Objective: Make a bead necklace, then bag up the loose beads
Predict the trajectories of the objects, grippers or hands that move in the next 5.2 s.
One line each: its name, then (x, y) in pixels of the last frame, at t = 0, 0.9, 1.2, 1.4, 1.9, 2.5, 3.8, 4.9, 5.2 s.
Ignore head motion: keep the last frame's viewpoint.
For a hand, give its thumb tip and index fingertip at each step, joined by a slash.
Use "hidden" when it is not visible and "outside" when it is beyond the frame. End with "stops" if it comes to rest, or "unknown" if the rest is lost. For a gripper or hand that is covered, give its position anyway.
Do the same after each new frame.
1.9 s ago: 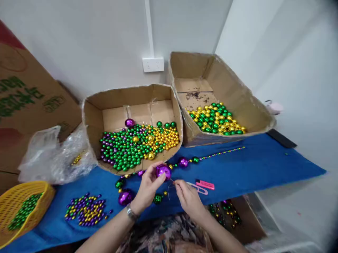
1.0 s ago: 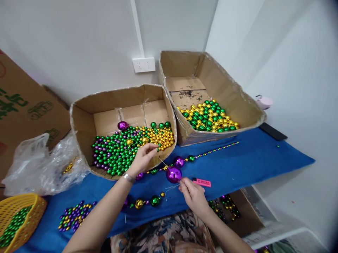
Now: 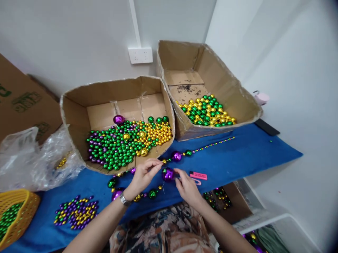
long beading needle: (165, 169) (209, 146) (218, 147) (218, 146) (236, 143) (236, 139) (166, 171) (169, 159) (170, 160)
small green bead: (164, 171) (178, 178) (172, 183) (170, 180) (171, 175) stops
medium gold bead: (144, 152) (144, 152) (144, 152) (144, 152) (144, 152) (144, 152) (151, 157) (176, 167) (177, 167)
left hand: (162, 166)/(164, 165) (178, 183)/(176, 181) (171, 187)/(171, 181) (169, 185)/(169, 178) (168, 183)/(168, 172) (168, 178)/(168, 165) (149, 155)/(149, 153) (142, 142)/(144, 141) (145, 148)/(145, 147)
right hand: (177, 178)/(173, 170) (202, 164)/(197, 163) (209, 161)/(205, 161) (211, 159)/(208, 159) (221, 154)/(217, 154) (222, 155)/(216, 155) (176, 180)/(171, 179) (183, 174)/(178, 174) (184, 174)/(179, 174)

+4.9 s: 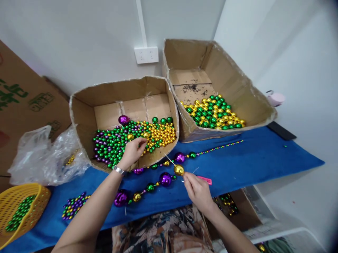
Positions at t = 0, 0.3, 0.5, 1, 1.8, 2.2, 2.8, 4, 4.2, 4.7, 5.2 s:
long beading needle: (172, 162) (173, 162) (173, 162) (166, 166) (161, 169) (168, 170) (175, 174) (171, 159) (169, 161) (170, 165) (172, 171)
medium gold bead: (179, 170) (179, 170) (180, 170) (173, 173) (169, 176) (171, 173) (179, 179) (180, 170) (179, 172) (178, 173) (178, 178)
small purple bead: hidden hidden hidden hidden (149, 159) (164, 167) (174, 173) (174, 163) (172, 165) (171, 167) (172, 171)
medium green bead: (155, 120) (155, 120) (155, 120) (155, 120) (155, 120) (155, 120) (155, 120) (160, 147) (159, 151) (161, 156) (168, 166)
left hand: (146, 143)/(147, 142) (148, 149)/(149, 148) (127, 143)/(129, 141) (113, 142)/(113, 140) (148, 158)/(148, 155) (162, 164)/(163, 161) (170, 166)/(173, 164) (158, 145)/(160, 141) (157, 149)/(160, 145) (163, 157)/(162, 150) (170, 168)/(166, 161)
right hand: (186, 177)/(181, 178) (187, 178)/(182, 177) (188, 178)/(182, 176) (181, 179)/(177, 180) (177, 182)/(173, 183) (178, 179)/(175, 182) (184, 183)/(181, 185) (187, 177)/(182, 176) (185, 178)/(180, 177) (186, 179)/(181, 179) (184, 182)/(182, 176)

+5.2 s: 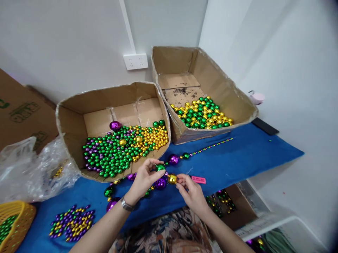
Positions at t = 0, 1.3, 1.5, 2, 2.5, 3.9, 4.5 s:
long beading needle: (167, 174) (172, 160) (171, 162) (164, 166) (166, 168) (158, 166) (158, 170)
medium gold bead: (172, 180) (171, 186) stops
medium green bead: (161, 169) (172, 181) (174, 190) stops
small gold bead: hidden hidden hidden (150, 153) (156, 160) hidden hidden
large purple bead: (115, 126) (115, 126) (115, 126) (115, 126) (115, 126) (140, 145) (141, 153)
left hand: (164, 171)/(160, 164) (157, 142)/(158, 140) (157, 142)/(159, 142) (149, 152)/(150, 149) (157, 160)/(155, 154) (133, 139)/(139, 140) (134, 149)/(140, 148)
right hand: (179, 183)/(177, 178) (178, 174)/(174, 174) (179, 176)/(175, 175) (177, 179)/(172, 178) (176, 178)/(171, 176) (170, 179)/(165, 177) (171, 181)/(166, 180)

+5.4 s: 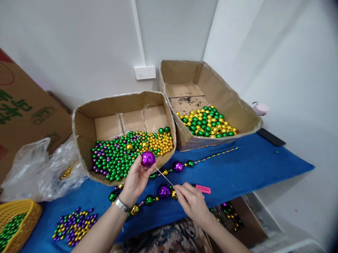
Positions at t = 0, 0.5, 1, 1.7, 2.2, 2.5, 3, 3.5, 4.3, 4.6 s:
long beading needle: (165, 177) (165, 177) (168, 179) (172, 168) (174, 167) (170, 166) (165, 168) (164, 168) hidden hidden
large purple bead: (148, 160) (148, 160) (156, 167) (176, 174) (179, 174) (176, 174) (173, 176) (172, 176) (186, 174) (187, 175)
left hand: (140, 156)/(148, 155) (142, 156)/(146, 155) (155, 166)/(154, 158) (158, 162)/(159, 156) (150, 152)/(152, 151) (154, 150)/(156, 150) (156, 155)/(156, 153) (155, 155)/(158, 155) (186, 166)/(187, 165) (189, 172)/(193, 173)
right hand: (179, 190)/(172, 189) (180, 191)/(174, 187) (179, 189)/(173, 186) (183, 184)/(178, 185) (185, 184)/(181, 185) (183, 184)/(179, 185) (181, 186)/(176, 186) (181, 187)/(176, 187) (189, 180)/(186, 175) (192, 172)/(189, 168)

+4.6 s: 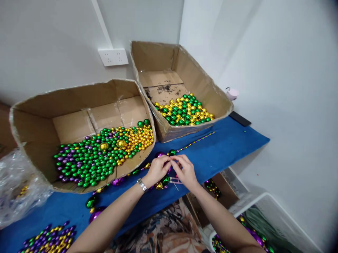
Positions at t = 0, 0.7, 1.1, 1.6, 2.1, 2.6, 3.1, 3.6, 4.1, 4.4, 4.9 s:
long beading needle: hidden (174, 161) (195, 138) (202, 135) (219, 140) (196, 143) (173, 151) (154, 165) (157, 165) (170, 158) (171, 160)
large purple bead: (167, 167) (167, 169) (175, 170) (167, 173) stops
small gold bead: hidden hidden hidden hidden hidden hidden hidden (139, 152) (145, 156) (159, 153) (163, 155)
left hand: (172, 162)/(175, 162) (172, 163)/(173, 164) (174, 186)/(174, 162) (148, 190)/(149, 183) (142, 185)/(142, 183) (147, 181)/(147, 175) (139, 143)/(140, 144) (139, 151)/(140, 149) (145, 155)/(144, 151) (159, 154)/(157, 150) (163, 156)/(162, 152)
right hand: (174, 162)/(171, 158) (177, 157)/(175, 159) (187, 151)/(185, 151) (196, 148)/(194, 148) (204, 148)/(203, 148) (192, 157)/(190, 153) (179, 168)/(174, 163) (169, 177)/(163, 173) (172, 175)/(165, 170) (181, 165)/(175, 161) (180, 166)/(174, 162)

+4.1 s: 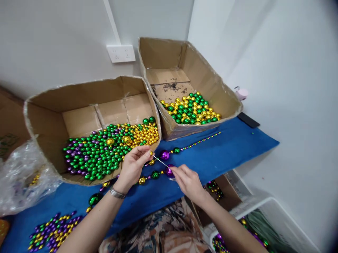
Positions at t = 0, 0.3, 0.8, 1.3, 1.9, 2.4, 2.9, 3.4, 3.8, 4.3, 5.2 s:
long beading needle: (162, 162) (175, 157) (176, 158) (172, 153) (162, 159) (163, 160) (166, 163) (164, 164) (158, 157) (162, 156) (155, 160)
small gold bead: (151, 153) (165, 151) (169, 153) hidden hidden hidden hidden hidden hidden hidden hidden
medium gold bead: (127, 140) (127, 140) (127, 140) (127, 140) (140, 143) (146, 149) (150, 155) (148, 158) (165, 162) (169, 164) (166, 167)
left hand: (151, 153)/(150, 149) (165, 152)/(163, 148) (169, 154)/(167, 150) (151, 149)/(151, 146) (142, 144)/(143, 137) (146, 151)/(147, 143) (156, 159)/(152, 150) (154, 161)/(149, 152) (148, 158)/(146, 147) (100, 144)/(103, 144) (142, 153)/(143, 149)
right hand: (176, 174)/(170, 169) (186, 164)/(180, 160) (185, 165)/(179, 161) (188, 166)/(182, 162) (180, 170)/(175, 167) (179, 170)/(174, 167) (177, 171)/(172, 168) (176, 171)/(171, 168) (177, 170)/(172, 167) (179, 169)/(174, 167) (176, 172)/(171, 170)

